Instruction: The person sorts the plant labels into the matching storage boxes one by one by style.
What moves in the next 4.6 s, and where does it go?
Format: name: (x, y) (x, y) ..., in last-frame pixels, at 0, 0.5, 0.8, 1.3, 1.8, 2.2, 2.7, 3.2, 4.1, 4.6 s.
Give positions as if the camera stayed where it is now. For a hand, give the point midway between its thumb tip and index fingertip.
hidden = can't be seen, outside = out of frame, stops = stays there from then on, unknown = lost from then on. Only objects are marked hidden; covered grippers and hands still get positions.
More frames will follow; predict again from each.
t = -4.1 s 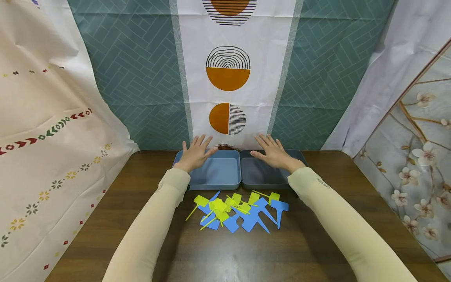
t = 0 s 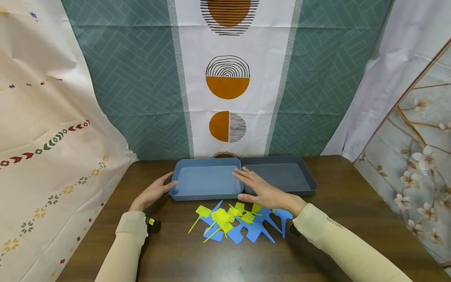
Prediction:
yellow plant label: (217, 217) (217, 217) (217, 217) (217, 217) (217, 217) (217, 217) (217, 217) (217, 217) (218, 209) (224, 199)
right hand: (234, 185) (230, 192) (225, 197) (220, 206) (216, 214) (217, 218) (216, 220) (216, 221) (216, 207) (221, 196)

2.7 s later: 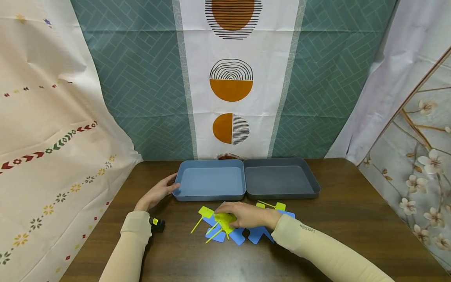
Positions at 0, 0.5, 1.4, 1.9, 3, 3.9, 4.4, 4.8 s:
yellow plant label: (220, 219) (219, 218) (221, 210) (226, 200) (241, 182) (263, 168) (275, 167) (278, 167)
right hand: (219, 221) (218, 222) (219, 208) (223, 197) (239, 178) (261, 164) (273, 162) (277, 162)

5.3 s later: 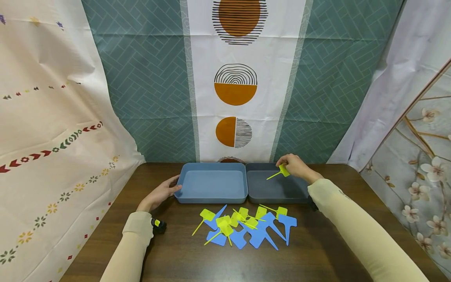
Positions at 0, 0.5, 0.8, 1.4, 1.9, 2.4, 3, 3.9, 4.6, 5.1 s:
yellow plant label: (282, 172) (282, 174) (281, 175) (280, 182) stops
right hand: (280, 166) (280, 167) (279, 168) (280, 168) (277, 167) (265, 168) (247, 179) (230, 192) (219, 208) (218, 220)

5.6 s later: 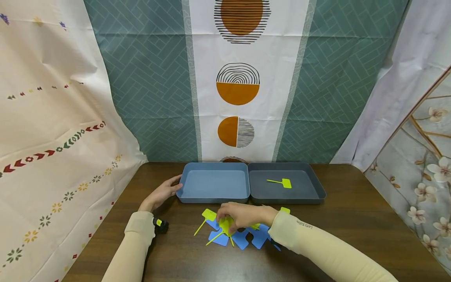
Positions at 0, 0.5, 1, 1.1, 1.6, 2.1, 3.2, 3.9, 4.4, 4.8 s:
yellow plant label: (225, 230) (225, 230) (227, 228) (228, 227) (229, 220) (235, 211) (255, 186) (273, 174) (282, 169) (281, 170)
right hand: (221, 230) (220, 233) (226, 230) (226, 230) (226, 224) (231, 215) (253, 187) (271, 174) (281, 168) (279, 169)

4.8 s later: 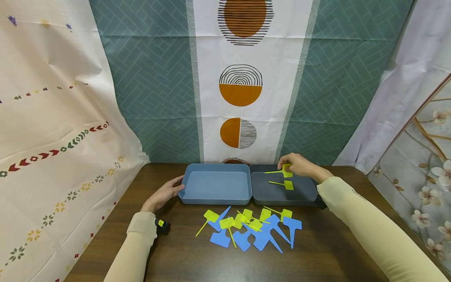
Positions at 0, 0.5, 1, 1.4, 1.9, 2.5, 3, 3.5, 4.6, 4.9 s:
yellow plant label: (283, 172) (277, 189) stops
right hand: (281, 170) (277, 168) (267, 169) (252, 180) (238, 194) (231, 207) (224, 221) (220, 226) (222, 228) (225, 225)

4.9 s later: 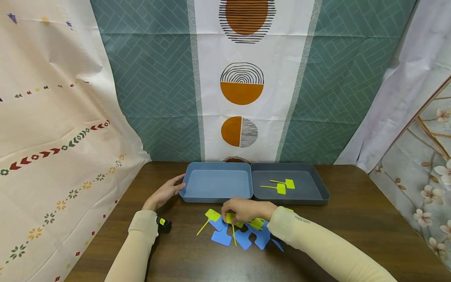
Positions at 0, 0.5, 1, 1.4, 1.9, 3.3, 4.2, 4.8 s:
yellow plant label: (231, 222) (234, 216) (243, 203) (254, 192) (264, 182) (295, 164) (299, 181) (299, 181)
right hand: (226, 224) (232, 217) (239, 203) (249, 191) (261, 179) (293, 160) (295, 161) (289, 160)

